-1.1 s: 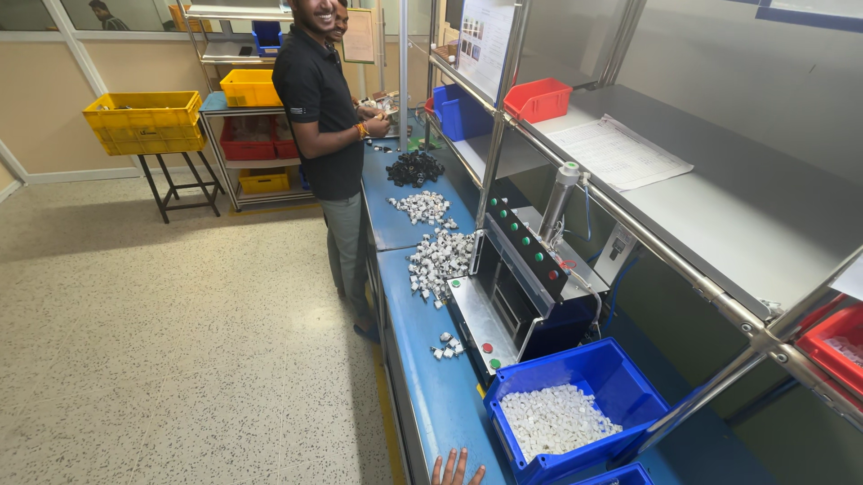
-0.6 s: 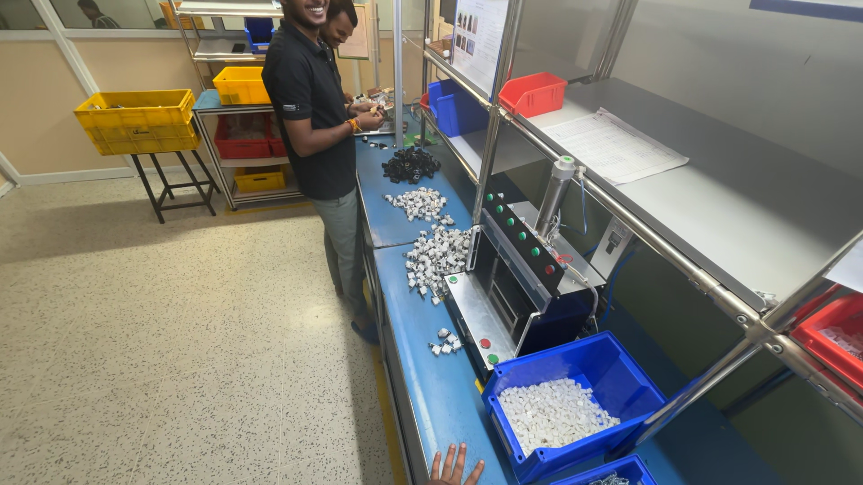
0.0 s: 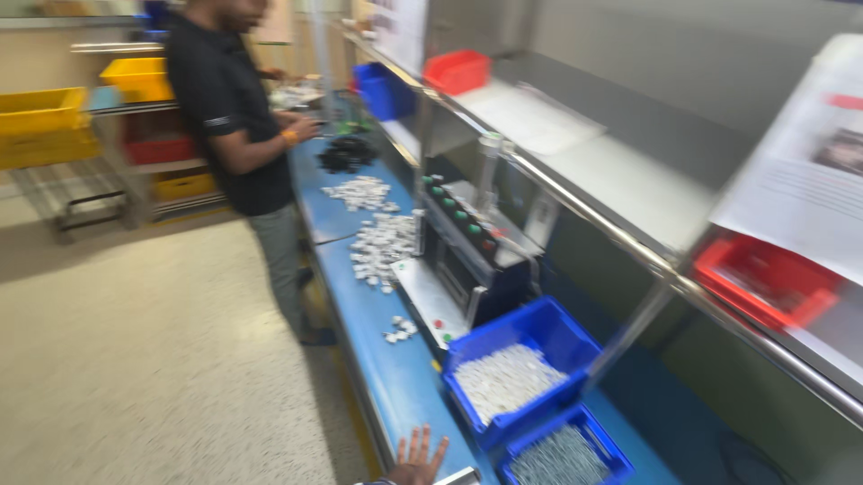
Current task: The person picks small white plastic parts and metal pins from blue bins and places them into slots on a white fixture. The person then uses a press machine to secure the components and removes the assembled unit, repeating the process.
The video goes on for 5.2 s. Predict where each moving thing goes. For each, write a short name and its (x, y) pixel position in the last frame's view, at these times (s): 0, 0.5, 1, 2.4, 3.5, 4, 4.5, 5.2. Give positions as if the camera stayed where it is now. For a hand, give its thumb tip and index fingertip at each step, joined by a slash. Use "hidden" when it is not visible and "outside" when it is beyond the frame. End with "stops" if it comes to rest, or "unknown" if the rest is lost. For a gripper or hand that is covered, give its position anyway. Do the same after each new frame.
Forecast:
left hand: (445, 474)/(450, 427) outside/(448, 403) outside/(457, 408) outside/(447, 415) outside/(451, 415) outside/(443, 415) stops
right hand: (528, 459)/(537, 462) outside outside outside outside outside outside outside

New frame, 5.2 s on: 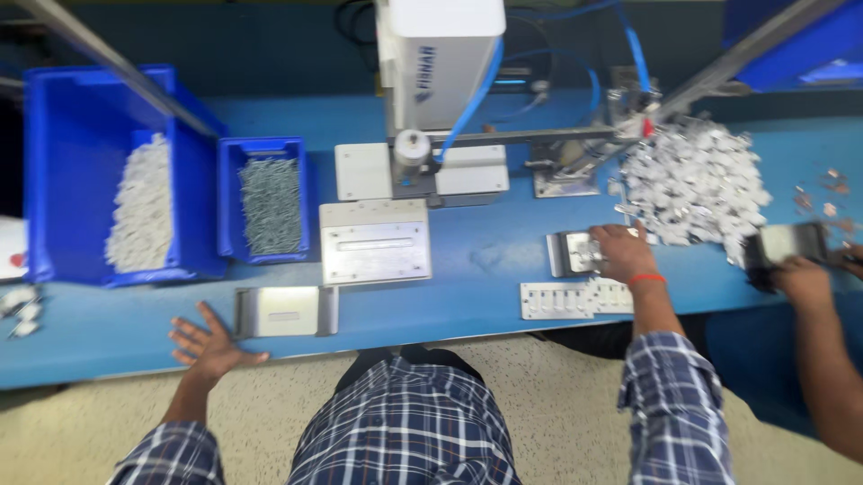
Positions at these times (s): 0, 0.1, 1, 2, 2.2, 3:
white slotted fixture plate loaded with parts: (603, 251) (602, 254) (355, 255) (367, 249) stops
right hand: (598, 269)/(593, 232) (595, 271)/(590, 234) (366, 280)/(353, 229) (478, 154)/(480, 138) (449, 100)/(456, 71) (449, 271)/(449, 266)

